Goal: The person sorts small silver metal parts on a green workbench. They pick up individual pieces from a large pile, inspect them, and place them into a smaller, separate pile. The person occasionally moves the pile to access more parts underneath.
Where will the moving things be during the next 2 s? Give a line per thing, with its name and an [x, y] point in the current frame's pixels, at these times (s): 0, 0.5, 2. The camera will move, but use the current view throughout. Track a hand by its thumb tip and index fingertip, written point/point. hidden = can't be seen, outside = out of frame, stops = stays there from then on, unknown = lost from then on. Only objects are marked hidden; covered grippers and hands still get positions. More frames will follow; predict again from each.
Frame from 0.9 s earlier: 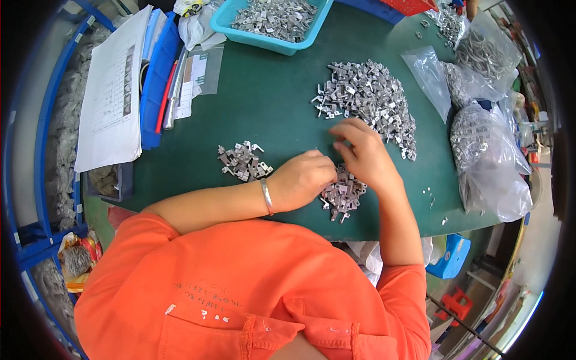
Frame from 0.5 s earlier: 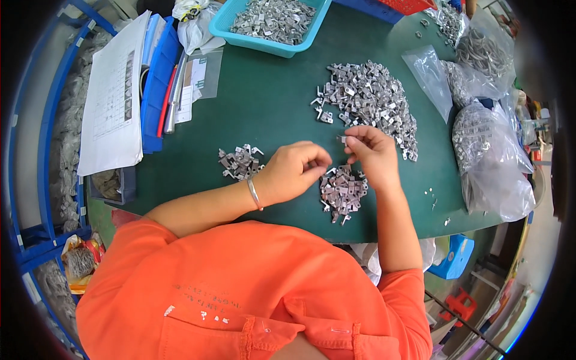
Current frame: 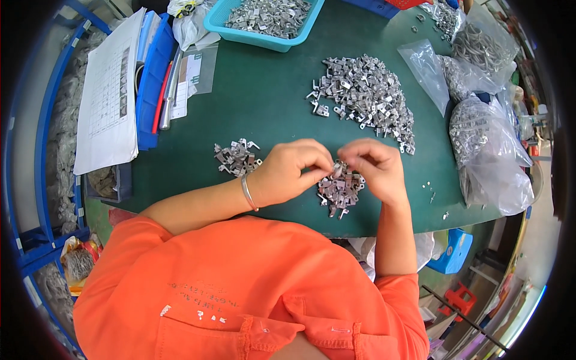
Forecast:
small silver metal bracket: [337, 165] [334, 142] hidden
left hand: [325, 173]/[328, 168] [325, 161]/[326, 148] [330, 151]/[333, 148]

